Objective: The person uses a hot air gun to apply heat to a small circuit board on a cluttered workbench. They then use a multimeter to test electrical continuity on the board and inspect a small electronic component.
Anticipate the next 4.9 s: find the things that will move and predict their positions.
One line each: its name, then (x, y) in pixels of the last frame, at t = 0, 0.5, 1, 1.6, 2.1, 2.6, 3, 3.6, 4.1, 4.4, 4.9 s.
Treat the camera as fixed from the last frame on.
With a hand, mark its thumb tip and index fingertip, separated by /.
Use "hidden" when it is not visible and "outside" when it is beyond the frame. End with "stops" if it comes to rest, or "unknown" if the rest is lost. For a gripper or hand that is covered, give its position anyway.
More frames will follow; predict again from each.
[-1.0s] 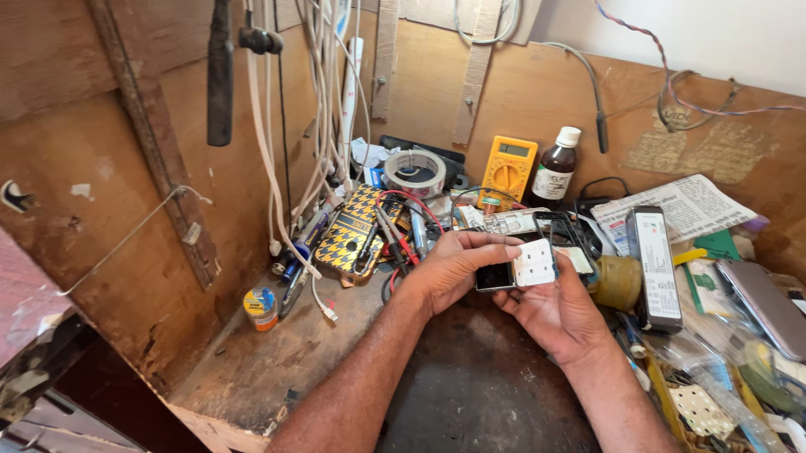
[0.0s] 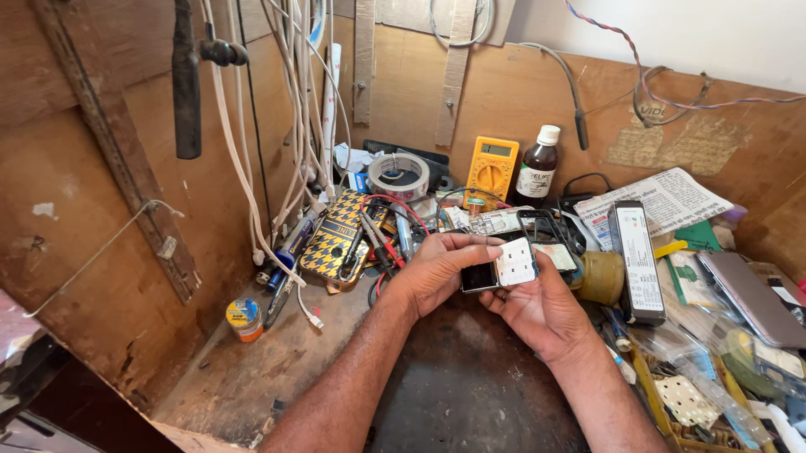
caseless phone board with screen and white keypad: (497, 267) (497, 267) (498, 267) (497, 268) (497, 269) (497, 270) (499, 266) (539, 255) stops
left hand: (494, 252)/(503, 245) (493, 251)/(503, 246) (493, 250)/(503, 247) (493, 251)/(503, 248) (492, 252)/(502, 247) (492, 252)/(502, 247) (479, 228)/(499, 232) (424, 202)/(455, 215) (452, 213)/(466, 219) (511, 266)/(482, 212) (509, 279)/(501, 225)
right hand: (535, 249)/(504, 248) (535, 249)/(504, 248) (536, 249)/(505, 248) (534, 251)/(504, 249) (533, 250)/(503, 250) (532, 250)/(502, 249) (540, 250)/(505, 245) (593, 252)/(540, 230) (597, 251)/(546, 232) (605, 252)/(548, 230) (599, 246)/(543, 233)

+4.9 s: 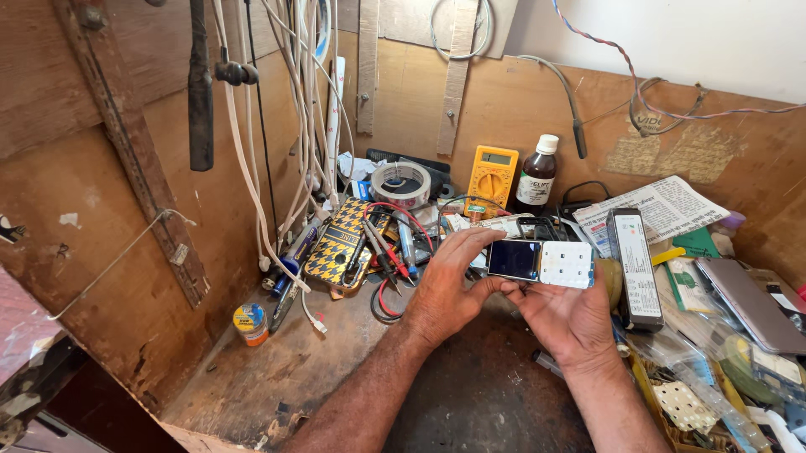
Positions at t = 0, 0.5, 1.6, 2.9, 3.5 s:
left hand: (508, 284)/(499, 232) (504, 284)/(497, 232) (506, 285)/(497, 233) (507, 285)/(536, 250) (506, 282)/(537, 249)

